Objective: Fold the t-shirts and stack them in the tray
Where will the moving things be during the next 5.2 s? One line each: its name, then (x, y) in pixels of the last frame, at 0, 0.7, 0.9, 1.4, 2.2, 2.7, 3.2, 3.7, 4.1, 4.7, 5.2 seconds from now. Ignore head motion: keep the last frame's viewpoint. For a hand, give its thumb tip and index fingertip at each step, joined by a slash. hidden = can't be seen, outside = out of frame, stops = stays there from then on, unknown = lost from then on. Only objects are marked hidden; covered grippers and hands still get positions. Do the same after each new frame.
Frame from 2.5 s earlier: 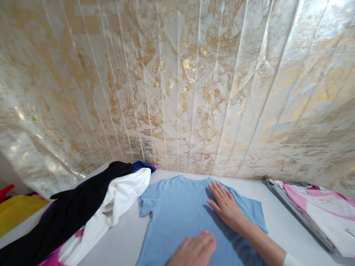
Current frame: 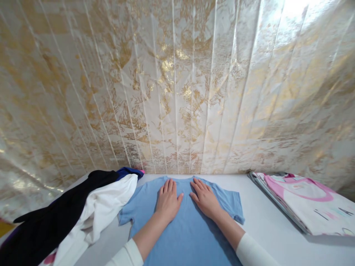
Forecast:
left hand: (182, 193)/(176, 182) (210, 193)/(211, 187) (214, 192)/(209, 180) (222, 205)/(221, 202) outside outside outside outside outside (184, 216)/(177, 196) (176, 191)/(169, 180)
right hand: (192, 192)/(191, 183) (209, 202)/(209, 188) (210, 203)/(214, 189) (228, 199)/(219, 189) (221, 200)/(217, 187) (217, 219)/(212, 202) (217, 265)/(208, 229) outside/(209, 244) outside/(213, 251) (209, 235)/(208, 209) (189, 191)/(194, 179)

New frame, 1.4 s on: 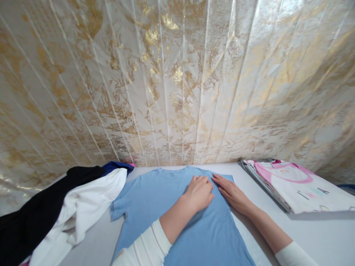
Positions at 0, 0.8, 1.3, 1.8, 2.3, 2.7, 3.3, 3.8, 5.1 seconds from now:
left hand: (213, 194)/(212, 191) outside/(257, 265) outside outside outside outside (175, 209)/(169, 190) (167, 184)/(160, 173) (117, 247)/(120, 229)
right hand: (219, 188)/(211, 179) (212, 190)/(209, 178) (209, 209)/(203, 193) (208, 254)/(199, 219) outside/(200, 233) outside/(204, 240) (200, 225)/(200, 199) (181, 183)/(186, 171) (199, 221)/(198, 200)

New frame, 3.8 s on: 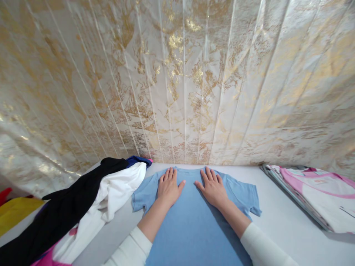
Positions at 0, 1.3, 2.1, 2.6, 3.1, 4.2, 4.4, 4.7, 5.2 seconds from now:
light blue t-shirt: (193, 216) (193, 216) (211, 223) (221, 251) (212, 217) (196, 213) (196, 213) (197, 210) (198, 208)
left hand: (183, 180)/(176, 169) (140, 228)/(142, 213) (149, 217)/(160, 193) (125, 204)/(138, 194) (171, 132)/(170, 132) (182, 192)/(180, 179) (179, 190)/(177, 178) (178, 191)/(176, 178) (234, 179)/(234, 176)
right hand: (197, 181)/(202, 170) (215, 220)/(215, 199) (174, 203)/(166, 203) unknown

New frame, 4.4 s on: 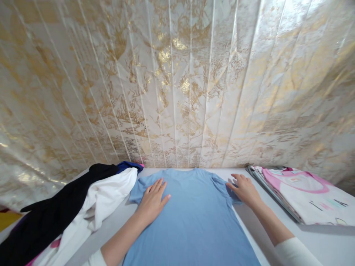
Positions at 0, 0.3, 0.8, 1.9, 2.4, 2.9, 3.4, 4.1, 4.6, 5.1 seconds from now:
light blue t-shirt: (186, 216) (186, 214) (187, 213) (185, 213) (184, 214) (187, 224) stops
left hand: (169, 195)/(167, 183) (168, 196)/(167, 183) (221, 181)/(221, 178) (226, 186)/(219, 175) (225, 186)/(220, 175) (189, 213)/(198, 199) (148, 259)/(155, 229) outside/(183, 263) (179, 212)/(180, 198) (170, 190)/(167, 179)
right hand: (227, 183)/(228, 180) (239, 181)/(234, 180) (237, 186)/(240, 188) (241, 182)/(237, 182) (246, 199)/(235, 193) (227, 222)/(216, 207) outside/(184, 250) outside/(201, 242) (194, 217)/(186, 203) (202, 186)/(204, 177)

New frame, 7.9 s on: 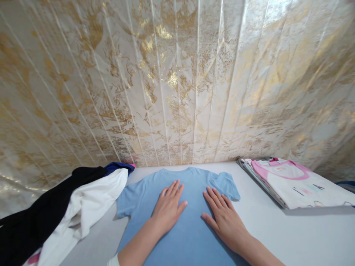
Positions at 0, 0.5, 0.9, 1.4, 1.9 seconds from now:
left hand: (187, 202)/(185, 187) (174, 213)/(173, 195) (163, 198)/(159, 184) (151, 192)/(148, 181) (161, 186)/(161, 175)
right hand: (200, 216)/(201, 195) (206, 235)/(204, 206) (197, 190)/(202, 178) (196, 187)/(203, 175) (181, 185)/(186, 173)

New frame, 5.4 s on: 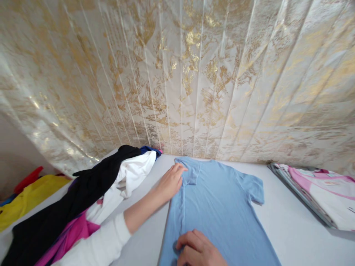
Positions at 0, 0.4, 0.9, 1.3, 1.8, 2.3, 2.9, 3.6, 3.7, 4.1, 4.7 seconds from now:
light blue t-shirt: (214, 207) (216, 216) (216, 220) (215, 218) (215, 223) stops
left hand: (179, 178)/(188, 172) outside outside outside outside outside outside outside outside outside outside

